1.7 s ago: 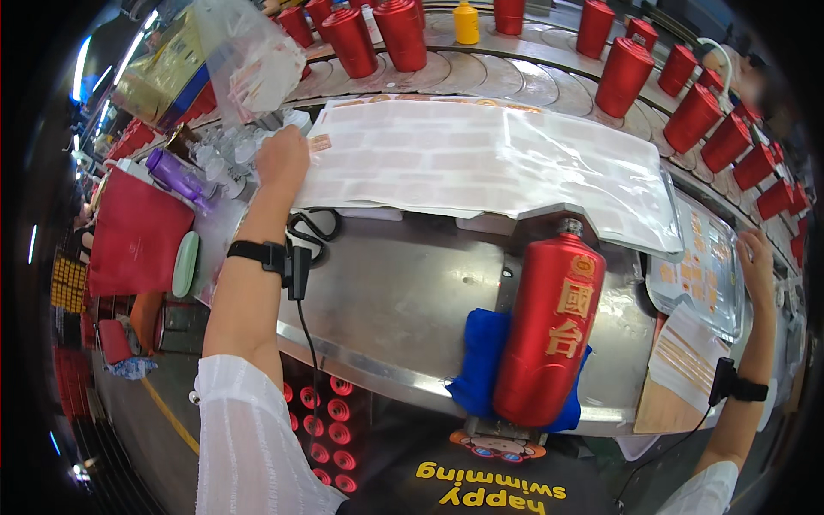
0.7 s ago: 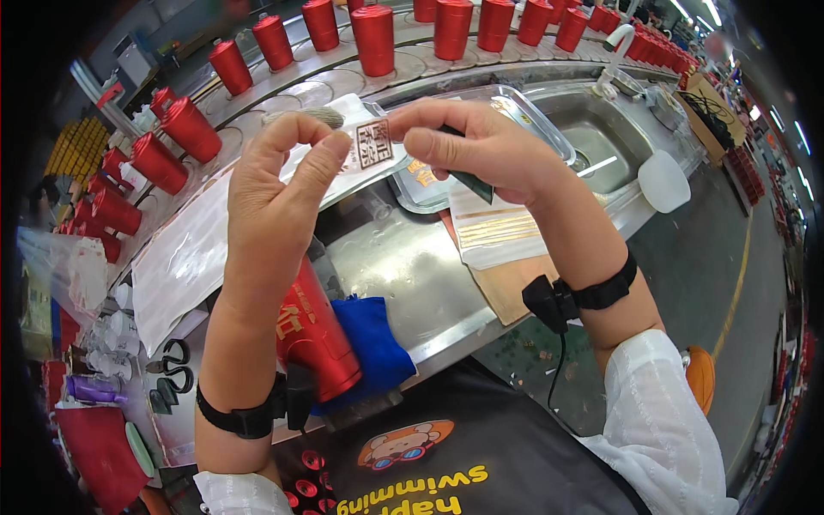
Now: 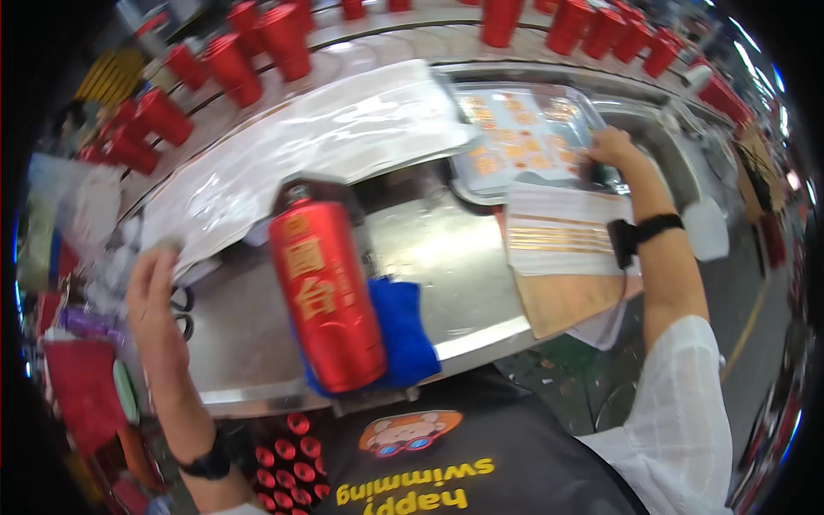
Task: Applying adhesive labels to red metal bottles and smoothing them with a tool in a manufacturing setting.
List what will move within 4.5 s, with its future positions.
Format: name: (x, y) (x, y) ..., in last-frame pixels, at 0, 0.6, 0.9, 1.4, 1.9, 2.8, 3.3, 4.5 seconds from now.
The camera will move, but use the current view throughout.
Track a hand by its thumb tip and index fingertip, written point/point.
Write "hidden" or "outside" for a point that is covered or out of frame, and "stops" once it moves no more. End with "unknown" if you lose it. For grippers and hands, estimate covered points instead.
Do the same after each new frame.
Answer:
long white cover sheet: (303, 154) (303, 154) (303, 154) (303, 154) (281, 159) (267, 182) (272, 182) (260, 182)
left hand: (165, 263)/(171, 249) (142, 305)/(132, 296) (150, 294)/(157, 294) (156, 288)/(156, 288) (149, 269)/(145, 265) (138, 267)/(129, 255) (134, 263)/(131, 250) (141, 256)/(134, 243)
right hand: (589, 152)/(597, 149) (596, 131)/(603, 122) (556, 42)/(563, 40) (142, 204)/(144, 192) (162, 235)/(164, 218) (150, 268)/(157, 247) (150, 269)/(154, 246) (145, 242)/(154, 230)

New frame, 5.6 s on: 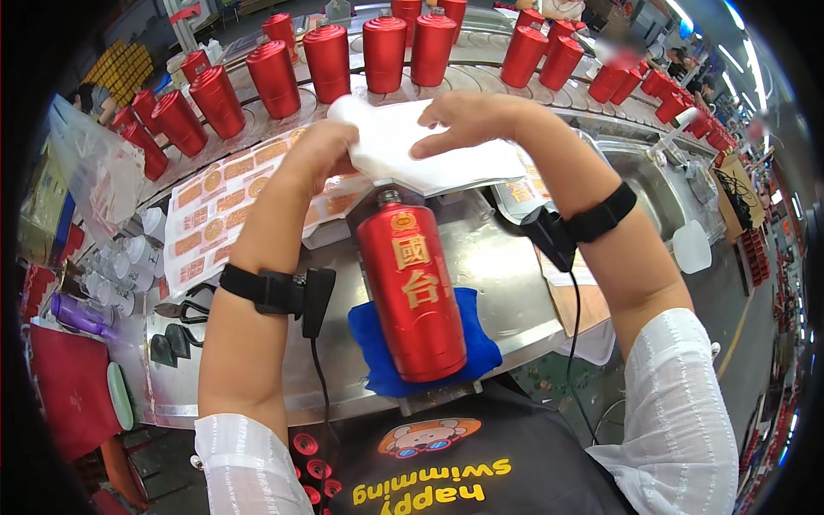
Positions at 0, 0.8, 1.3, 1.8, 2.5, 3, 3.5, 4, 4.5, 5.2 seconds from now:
red bottle with gold characters: (411, 290) (411, 290) (411, 290) (411, 290) (411, 290) (389, 287) (448, 291) (417, 289) (411, 288) (413, 280)
long white cover sheet: (418, 144) (531, 77) (703, 340) (584, 318) (575, 339) (575, 339) (575, 339) hidden hidden hidden
white plastic scoop: hidden hidden (681, 243) (681, 243) (681, 243) (685, 246) (634, 215) (654, 189) (550, 111) (498, 105)
left hand: (356, 136)/(355, 135) (310, 191)/(321, 181) (278, 265)/(295, 250) (290, 298)/(291, 279) (289, 338)/(287, 324) (293, 312)/(288, 292) (348, 361)/(318, 305) (417, 385)/(346, 310) (435, 360)/(369, 299) (442, 357)/(375, 299)
right hand: (414, 154)/(430, 127) (612, 54)/(598, 45) (706, 370)/(709, 361) (575, 329)/(586, 312) (556, 398)/(556, 394) (690, 273)/(701, 259) (645, 223)/(650, 208) (662, 200)/(670, 194) (572, 118)/(584, 105) (523, 121)/(525, 102)

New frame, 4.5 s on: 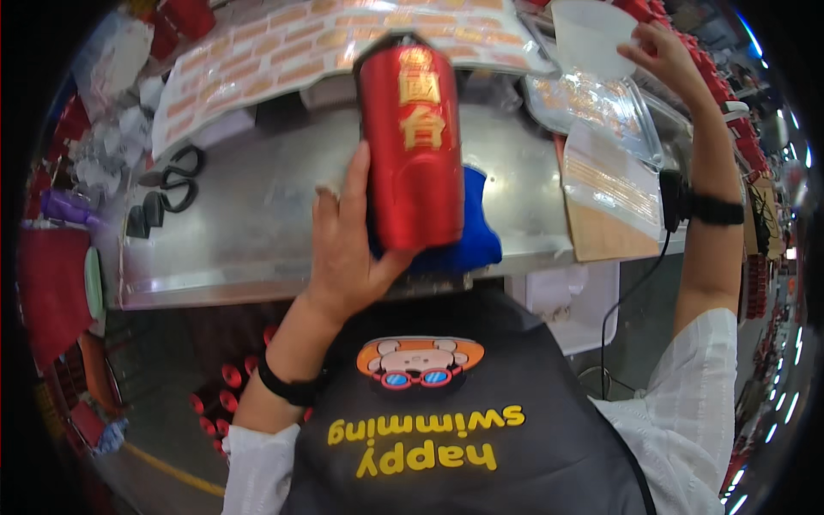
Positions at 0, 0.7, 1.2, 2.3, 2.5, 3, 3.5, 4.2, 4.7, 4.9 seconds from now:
red bottle with gold characters: (412, 144) (418, 137) (419, 141) (408, 146) (402, 150) (407, 164) (411, 154) (409, 146) stops
white plastic scoop: (595, 39) (542, 12) (633, 52) (710, 225) stops
gold label strip with round seal: outside outside outside outside outside (448, 3) outside (492, 1) (424, 187) (422, 191)
left hand: (424, 238)/(360, 147) (433, 235)/(368, 143) (416, 236)/(348, 151) (409, 246)/(336, 164) (405, 245)/(344, 166) (421, 276)/(364, 177) (421, 256)/(361, 161) (265, 92)/(370, 66) (370, 192)/(367, 204) (374, 190)/(366, 201)
right hand: (618, 48)/(633, 42) (565, 32)/(571, 15) (643, 69)/(657, 76) (723, 215)/(729, 208) (621, 61)/(611, 48) (488, 10)/(497, 7) outside outside (515, 183)/(517, 193) (510, 186)/(510, 195)

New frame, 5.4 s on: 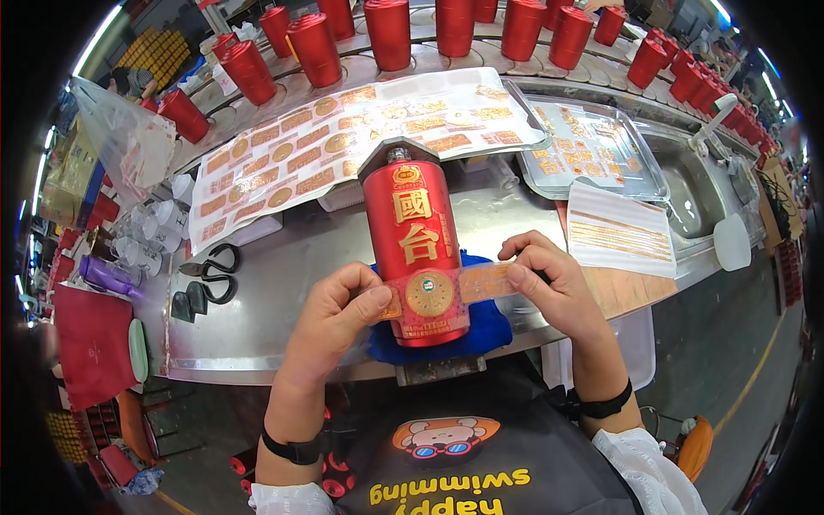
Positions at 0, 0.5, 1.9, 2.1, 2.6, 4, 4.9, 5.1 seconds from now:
left hand: (385, 291)/(382, 300) (389, 293)/(380, 301) (419, 283)/(369, 231) (425, 285)/(369, 231) (390, 292)/(368, 233) (435, 313)/(370, 235) stops
right hand: (510, 274)/(512, 281) (504, 276)/(506, 283) (499, 276)/(502, 281) (499, 276)/(500, 281) (480, 319)/(468, 270) (475, 354)/(460, 319) (470, 342)/(466, 297) (470, 342)/(459, 305)

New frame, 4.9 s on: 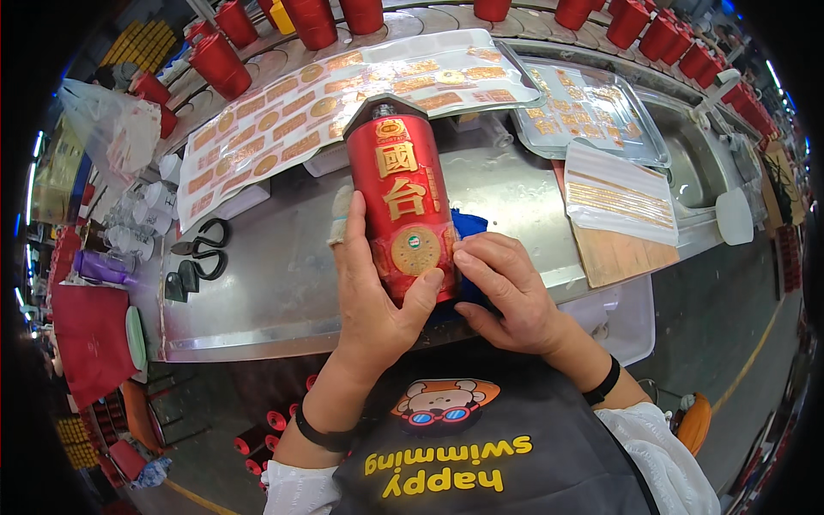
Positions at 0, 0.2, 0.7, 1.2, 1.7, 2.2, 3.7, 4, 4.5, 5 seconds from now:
gold label strip with round seal: (415, 250) (413, 250) (426, 246) (429, 246) (426, 247) (426, 246) (431, 248) (424, 248) stops
dark green squeegee: hidden hidden (486, 269) (485, 270) (492, 271) (437, 299) hidden (491, 232) (511, 229) (498, 216)
left hand: (431, 272)/(361, 199) (427, 268)/(355, 199) (428, 302)/(364, 211) (409, 278)/(363, 208) (397, 277)/(360, 210) (434, 300)/(357, 212) (414, 235)/(354, 181) (399, 268)/(352, 197) (392, 274)/(367, 241) (388, 263)/(374, 262)
right hand: (464, 305)/(457, 255) (464, 305)/(450, 265) (464, 295)/(439, 271) (467, 291)/(438, 273) (465, 301)/(439, 282) (476, 308)/(464, 292) (479, 259)/(456, 217) (491, 247)/(478, 199) (511, 215)/(507, 181) (506, 222)/(479, 193)

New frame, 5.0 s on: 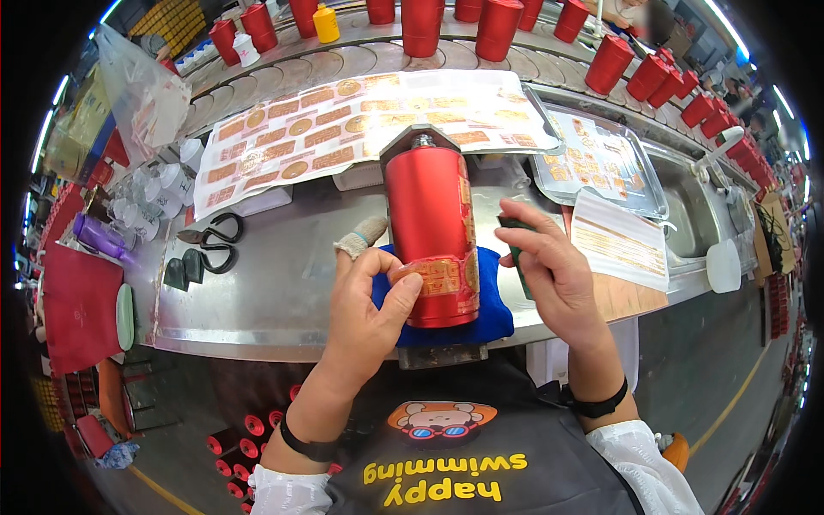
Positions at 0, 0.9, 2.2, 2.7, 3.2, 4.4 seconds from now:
right hand: (524, 257)/(505, 228) (430, 283)/(479, 203) (441, 273)/(482, 205) (431, 276)/(482, 204) (449, 260)/(483, 205) (449, 269)/(483, 205)

